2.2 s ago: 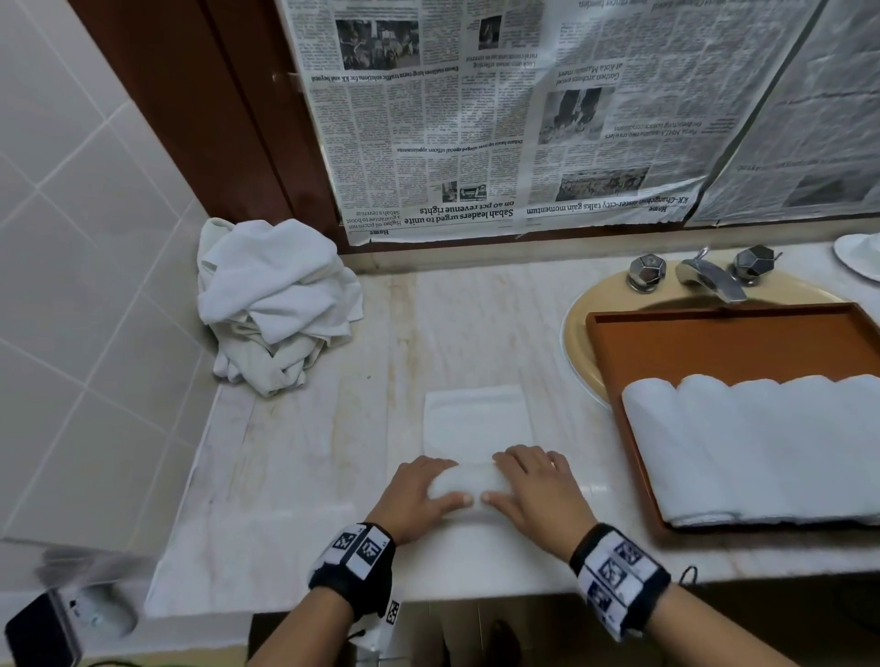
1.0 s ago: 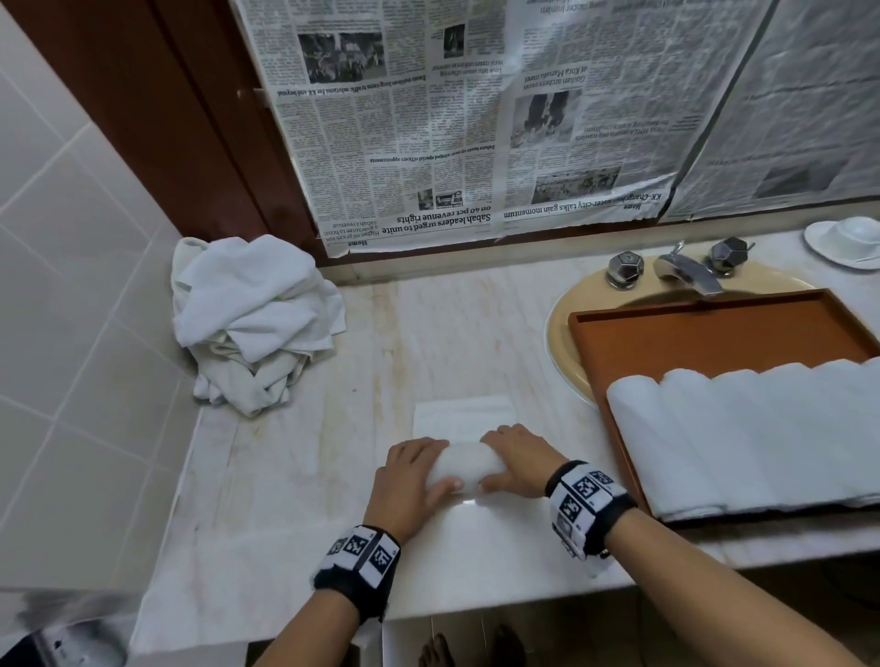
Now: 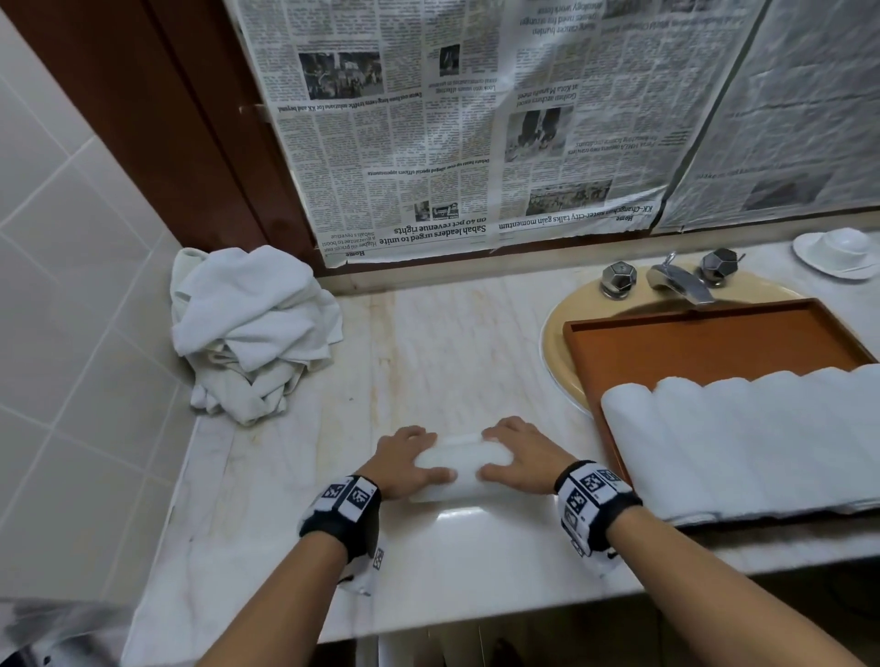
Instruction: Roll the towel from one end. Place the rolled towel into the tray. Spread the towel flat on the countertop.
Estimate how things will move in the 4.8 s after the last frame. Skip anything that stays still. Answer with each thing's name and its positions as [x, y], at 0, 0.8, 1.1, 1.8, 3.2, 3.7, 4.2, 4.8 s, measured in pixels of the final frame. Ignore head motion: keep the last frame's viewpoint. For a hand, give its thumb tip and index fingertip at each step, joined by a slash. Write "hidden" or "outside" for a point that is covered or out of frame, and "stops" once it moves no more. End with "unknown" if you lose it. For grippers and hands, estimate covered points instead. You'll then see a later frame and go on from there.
white towel: [462, 466] [476, 513] [515, 478] [629, 359] [623, 375] [614, 370] [646, 369] [646, 369]
left hand: [453, 472]/[436, 436] [460, 515]/[444, 490] [495, 477]/[496, 447] [630, 342]/[620, 331] [631, 356]/[607, 339] [592, 366]/[564, 335] [387, 406]/[369, 371] [222, 353]/[193, 324]
right hand: [479, 471]/[483, 434] [489, 515]/[503, 494] [533, 477]/[538, 458] [685, 332]/[667, 323] [678, 363]/[671, 331] [642, 360]/[633, 316] [444, 401]/[447, 353] [287, 357]/[296, 324]

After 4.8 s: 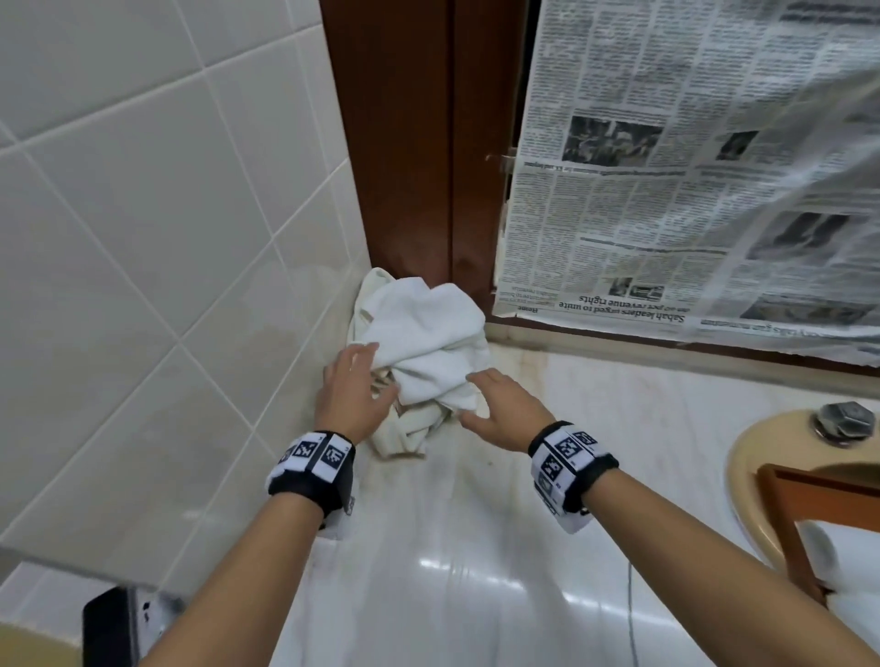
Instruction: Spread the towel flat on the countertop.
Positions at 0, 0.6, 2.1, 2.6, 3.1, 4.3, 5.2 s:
white towel: [426, 337] [428, 371] [459, 546] [451, 648] outside [605, 632] [589, 567]
left hand: [394, 386]/[374, 348] [419, 402]/[421, 377] [435, 436]/[431, 427] [453, 588]/[448, 563] outside [525, 521]/[512, 513] [515, 383]/[507, 389]
right hand: [458, 411]/[469, 374] [457, 354]/[456, 320] [544, 500]/[542, 507] outside/[537, 652] outside outside outside

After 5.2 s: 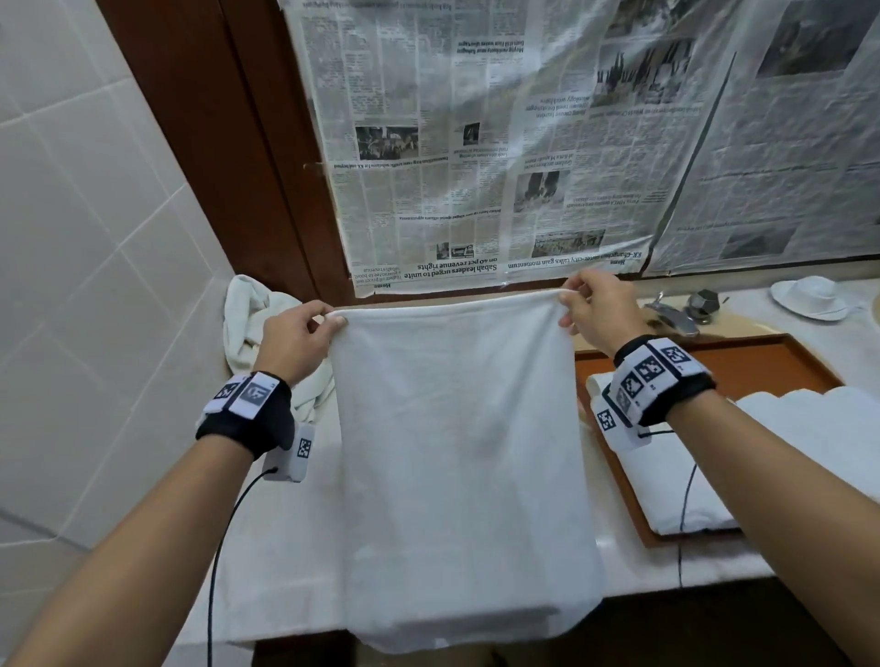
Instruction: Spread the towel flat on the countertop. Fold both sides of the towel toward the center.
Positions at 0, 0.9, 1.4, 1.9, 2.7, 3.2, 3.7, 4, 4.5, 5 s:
white towel: [465, 468] [466, 469] [462, 463] [462, 463] [462, 463] [462, 463] [462, 463] [462, 463] [462, 463] [443, 418]
left hand: [340, 314]/[338, 321] [381, 346]/[383, 350] [418, 363]/[404, 348] [430, 359]/[415, 343] [427, 368]/[414, 357] [411, 395]/[399, 378] [403, 430]/[389, 409] [423, 442]/[400, 420] [527, 364]/[510, 361] [519, 356]/[517, 359]
right hand: [567, 290]/[567, 297] [523, 336]/[521, 339] [482, 358]/[491, 328] [478, 350]/[485, 332] [479, 377]/[485, 362] [498, 386]/[505, 367] [512, 414]/[522, 391] [510, 430]/[521, 410] [533, 439]/[524, 415] [530, 421]/[539, 417]

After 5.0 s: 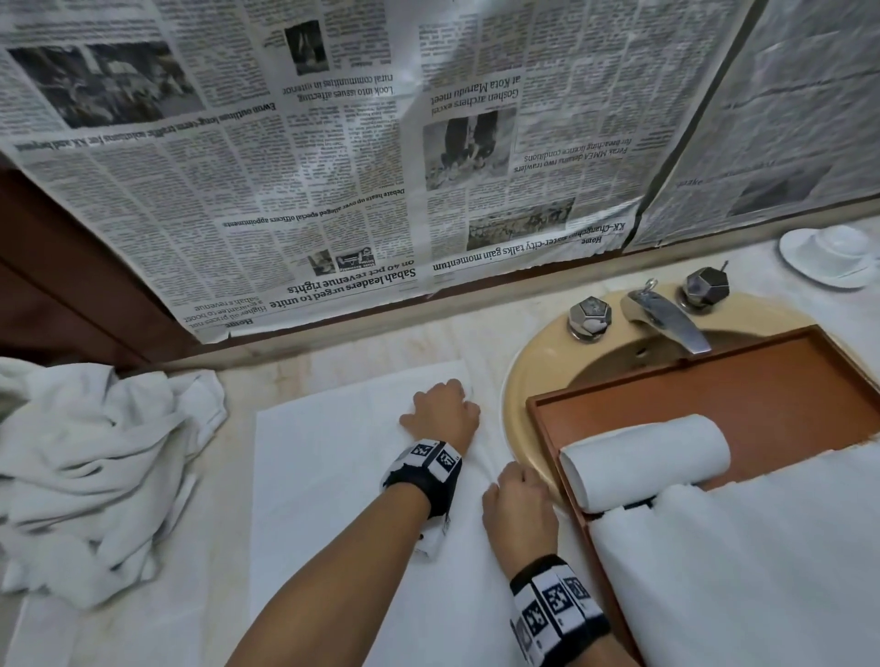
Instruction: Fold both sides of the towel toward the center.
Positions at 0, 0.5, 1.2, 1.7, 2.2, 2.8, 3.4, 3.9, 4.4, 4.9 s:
white towel: [371, 481] [440, 532] [347, 477] [331, 492] [337, 561] [322, 613] [287, 658] outside outside outside
left hand: [463, 401]/[460, 402] [462, 365]/[463, 366] [277, 423]/[284, 435] [275, 428]/[267, 430] [274, 460]/[271, 444] [288, 504]/[282, 522] [274, 522]/[275, 537] [275, 541]/[280, 506] [302, 538]/[278, 519] [295, 628]/[292, 650]
right hand: [485, 508]/[497, 501] [499, 472]/[507, 464] [310, 528]/[308, 525] [286, 547]/[301, 539] [368, 537]/[367, 503] [374, 617]/[381, 618] outside [352, 628]/[369, 552] [375, 627]/[400, 583] outside

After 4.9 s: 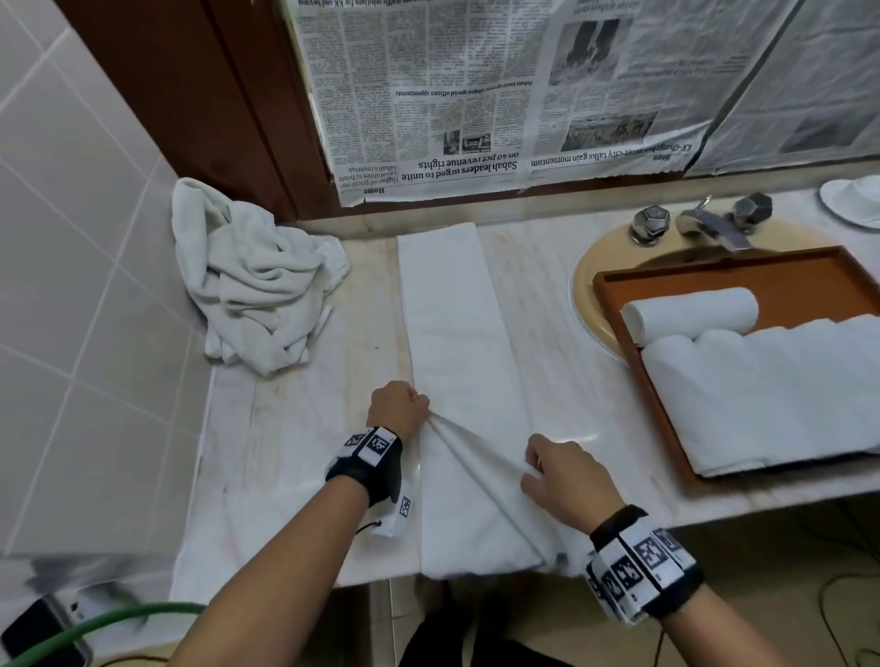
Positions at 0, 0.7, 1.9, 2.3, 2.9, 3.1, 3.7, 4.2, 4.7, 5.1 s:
white towel: [465, 399] [483, 418] [466, 425] [477, 435] [477, 424] [470, 401] [462, 368] [470, 368] stops
left hand: [417, 400]/[416, 412] [424, 425]/[416, 417] [449, 526]/[434, 527] [422, 517]/[419, 510] [459, 436]/[444, 398] [453, 397]/[437, 363] [443, 345]/[427, 319] [454, 436]/[438, 435] [425, 443]/[421, 442] [421, 456]/[415, 430]
right hand: [522, 473]/[531, 464] [465, 590]/[454, 581] [547, 530]/[557, 530] [556, 520]/[561, 518] [489, 444]/[494, 402] [481, 402]/[487, 365] [470, 347]/[478, 316] [500, 437]/[500, 404] [491, 453]/[503, 399] [488, 468]/[496, 409]

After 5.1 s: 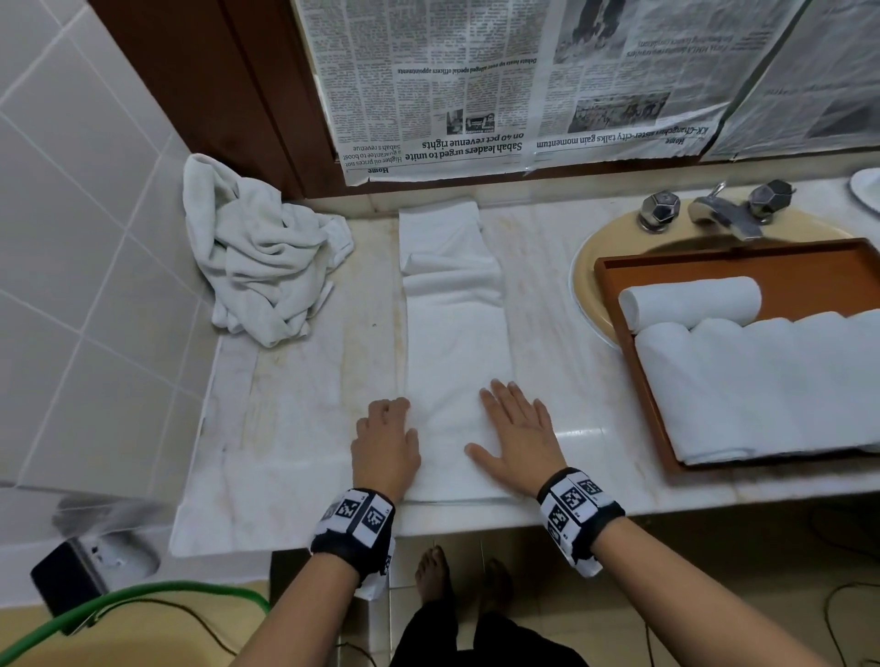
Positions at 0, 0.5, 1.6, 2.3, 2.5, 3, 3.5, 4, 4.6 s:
left hand: [407, 429]/[404, 404] [418, 405]/[406, 373] [441, 370]/[435, 340] [434, 451]/[437, 419] [451, 487]/[452, 463] [465, 523]/[464, 499] [463, 487]/[458, 475] [442, 482]/[457, 474] [452, 474]/[453, 461]
right hand: [470, 443]/[484, 388] [486, 423]/[500, 384] [485, 372]/[490, 340] [522, 464]/[515, 437] [506, 498]/[506, 468] [527, 515]/[525, 503] [519, 474]/[517, 454] [524, 475]/[522, 469] [515, 471]/[520, 474]

